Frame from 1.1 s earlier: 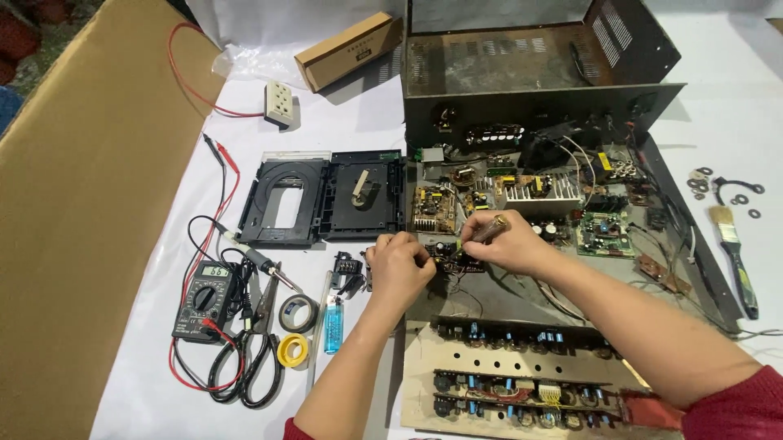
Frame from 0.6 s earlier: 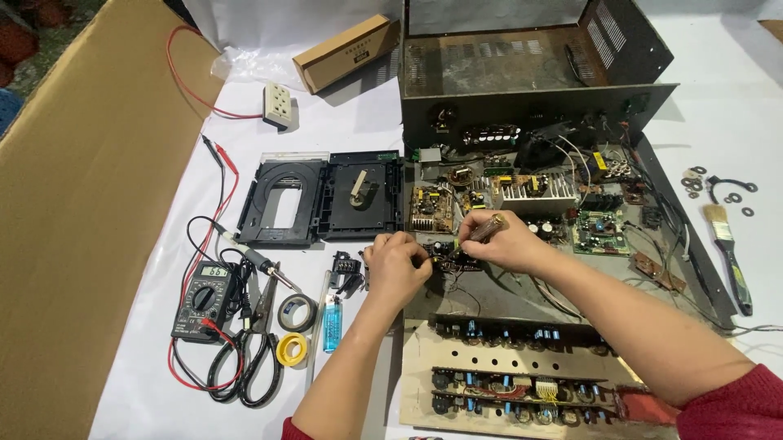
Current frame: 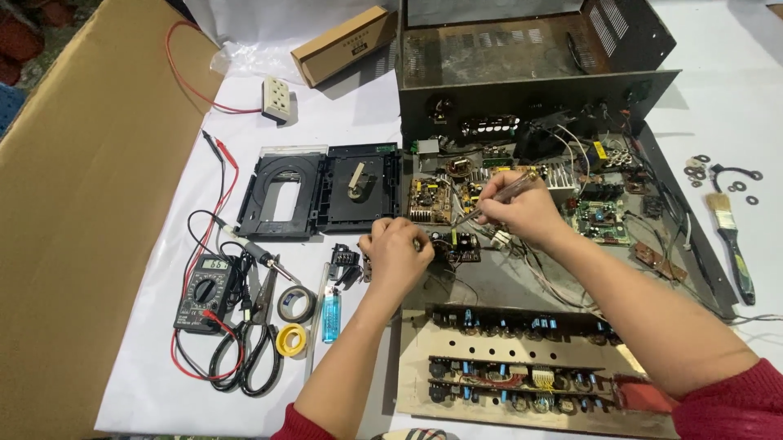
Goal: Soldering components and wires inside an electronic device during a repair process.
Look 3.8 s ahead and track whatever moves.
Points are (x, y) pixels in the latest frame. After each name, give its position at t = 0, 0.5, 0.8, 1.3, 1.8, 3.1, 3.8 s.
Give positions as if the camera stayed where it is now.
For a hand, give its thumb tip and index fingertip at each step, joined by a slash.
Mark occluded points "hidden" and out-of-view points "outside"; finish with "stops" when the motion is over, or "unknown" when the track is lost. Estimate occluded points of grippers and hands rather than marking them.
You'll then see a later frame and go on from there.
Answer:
left hand: (427, 245)/(425, 248) (434, 235)/(434, 238) (438, 236)/(437, 239) (444, 240)/(444, 241) (441, 243)/(442, 244) (436, 230)/(444, 234) (440, 233)/(445, 236)

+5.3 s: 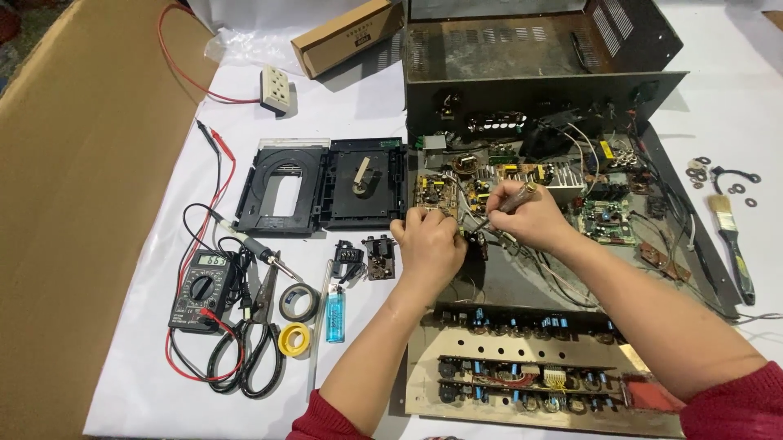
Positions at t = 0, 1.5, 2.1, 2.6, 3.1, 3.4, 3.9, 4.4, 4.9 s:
clear-handled tester screwdriver with brass cap: (510, 205) (511, 204) (517, 201) (516, 201) (510, 207) (512, 207) (514, 204) (514, 205) (628, 241)
left hand: (450, 235)/(452, 236) (452, 239)/(451, 236) (451, 236)/(451, 237) (448, 235)/(449, 238) (455, 234)/(453, 236) (454, 244)/(450, 246) (455, 249)/(455, 255) (455, 246)/(455, 251) (443, 253)/(439, 257)
right hand: (495, 216)/(490, 211) (493, 217)/(489, 212) (496, 216)/(490, 211) (497, 214)/(492, 207) (495, 218)/(486, 214) (497, 223)/(489, 219) (498, 224)/(487, 217) (499, 224)/(488, 217) (582, 260)/(578, 252)

